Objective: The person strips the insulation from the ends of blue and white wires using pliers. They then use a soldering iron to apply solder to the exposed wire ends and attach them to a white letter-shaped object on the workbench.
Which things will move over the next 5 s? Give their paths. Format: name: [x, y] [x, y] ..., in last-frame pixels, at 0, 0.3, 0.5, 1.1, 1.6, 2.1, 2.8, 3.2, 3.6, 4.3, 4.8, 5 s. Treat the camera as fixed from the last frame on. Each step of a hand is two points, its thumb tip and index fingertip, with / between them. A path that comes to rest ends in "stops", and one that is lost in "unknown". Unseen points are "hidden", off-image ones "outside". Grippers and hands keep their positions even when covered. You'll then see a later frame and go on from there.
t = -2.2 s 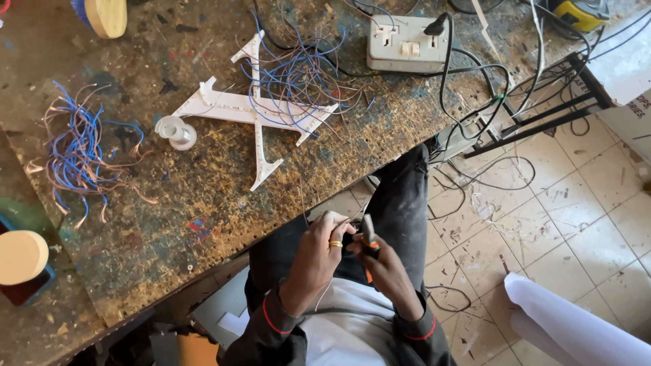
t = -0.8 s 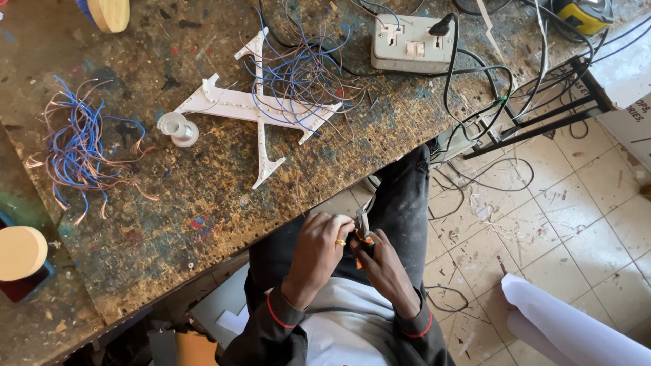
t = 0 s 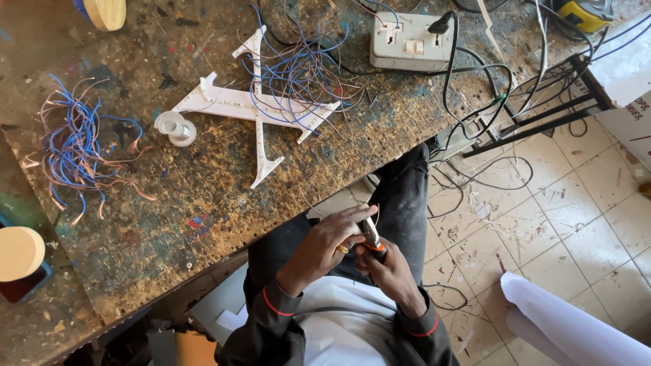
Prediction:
orange and black pliers: [374, 244] [376, 261] [377, 260] [363, 283] [356, 241] [276, 198] [181, 221] [116, 237] [54, 251] stops
loose bunch of thin blue and brown wires: [300, 77] [300, 77] [300, 77] [300, 77] [300, 77] [300, 77] [280, 71] [274, 65] [271, 74] [260, 71] [294, 27] [312, 18]
single thin pale wire: [374, 213] [341, 226] [334, 226] [338, 233] [282, 133] hidden hidden hidden hidden hidden hidden hidden
left hand: [360, 236]/[373, 222] [352, 259]/[365, 256] [364, 253]/[366, 251] [328, 210]/[330, 222] [286, 131]/[296, 128] [292, 40]/[283, 33] [285, 119]/[277, 92] [279, 108]/[278, 74] [271, 105]/[268, 67] [263, 108]/[257, 63] [269, 100]/[250, 61] [271, 97]/[251, 62]
right hand: [357, 249]/[361, 258] [356, 265]/[360, 282] [357, 260]/[360, 272] [353, 280]/[338, 271] [372, 218]/[370, 205] [363, 138]/[374, 106] [291, 111]/[297, 17] [288, 91]/[284, 32] [296, 90]/[283, 49] [275, 79]/[273, 44] [306, 46]/[310, 40] [324, 37]/[330, 40]

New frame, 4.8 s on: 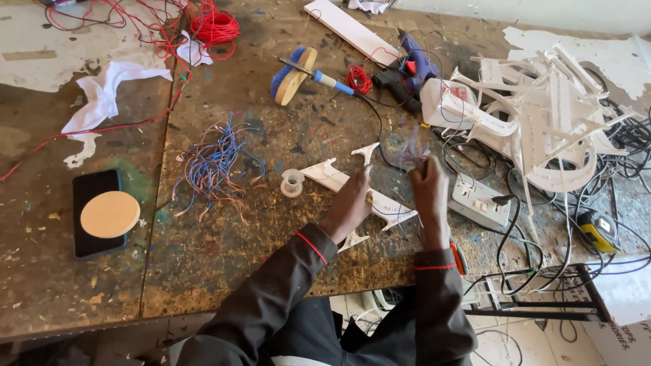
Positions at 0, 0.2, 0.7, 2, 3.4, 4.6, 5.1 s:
loose bunch of thin blue and brown wires: [417, 161] [437, 162] [470, 173] [483, 199] [202, 181] [33, 232] [22, 235]
left hand: [368, 194]/[371, 164] [371, 192]/[370, 165] [375, 205]/[378, 186] [398, 217]/[397, 218] [161, 223]/[182, 195] outside [190, 283]/[188, 269]
right hand: [410, 172]/[413, 170] [429, 173]/[432, 177] [463, 173]/[460, 170] [482, 196]/[483, 195] [203, 203]/[203, 205] [35, 228]/[41, 206] [300, 262]/[296, 261]

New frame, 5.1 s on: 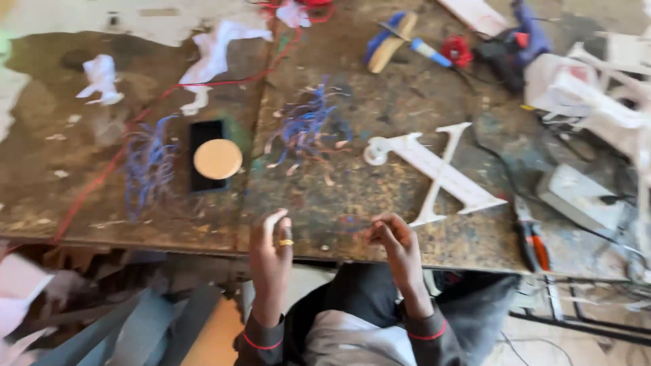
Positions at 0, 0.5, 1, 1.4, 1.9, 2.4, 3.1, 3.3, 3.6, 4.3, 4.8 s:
white letter X: [441, 173] [441, 173] [441, 173] [437, 170] [439, 172] [437, 168] [423, 165] [413, 168] [420, 168] stops
blue soldering iron: [419, 47] [419, 47] [419, 47] [419, 47] [412, 48] [481, 86] [505, 115] [507, 110] [496, 119] [481, 124] [477, 124]
left hand: [285, 225]/[283, 213] [436, 231]/[434, 223] [442, 231]/[433, 209] [425, 223]/[428, 209] [421, 233]/[424, 211] [426, 213]/[422, 194] [421, 182]/[417, 178] [411, 152]/[407, 146] [418, 148]/[416, 144] [421, 154]/[415, 154] [420, 153]/[418, 150]
right hand: [379, 223]/[374, 223] [496, 257]/[487, 254] [540, 274]/[533, 268] [478, 169]/[462, 183] [443, 43]/[435, 58] [495, 62]/[486, 74] [525, 92]/[511, 103] [518, 94]/[512, 101] [507, 97]/[503, 108] [493, 98]/[487, 111] [487, 100]/[482, 114]

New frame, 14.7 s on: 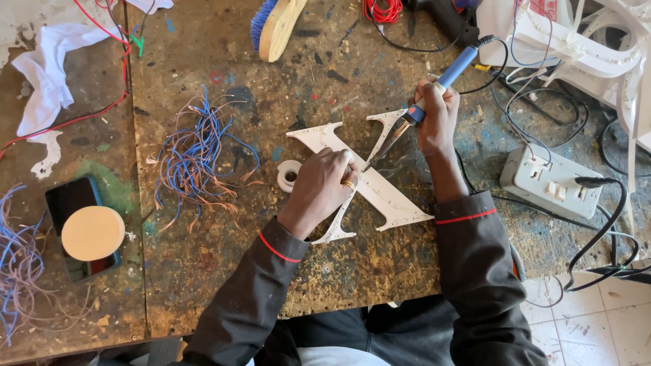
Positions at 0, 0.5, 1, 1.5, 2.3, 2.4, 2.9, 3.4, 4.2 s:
blue soldering iron: [415, 114] [416, 115] [417, 114] [415, 115] [419, 115] [420, 114] [425, 111] [438, 104] [456, 104]
left hand: [353, 174]/[350, 173] [354, 173]/[351, 174] [354, 174]/[351, 174] [354, 174]/[351, 173] [354, 173]/[350, 173] [354, 174]/[350, 174] [353, 174]/[350, 174] [327, 180]/[356, 172] [338, 206]/[359, 190]
right hand: [421, 82]/[419, 98] [421, 81]/[419, 98] [423, 80]/[421, 98] [421, 82]/[418, 98] [428, 80]/[424, 99] [428, 80]/[424, 99] [435, 78]/[431, 96] [451, 75]/[449, 92] [472, 73]/[464, 89]

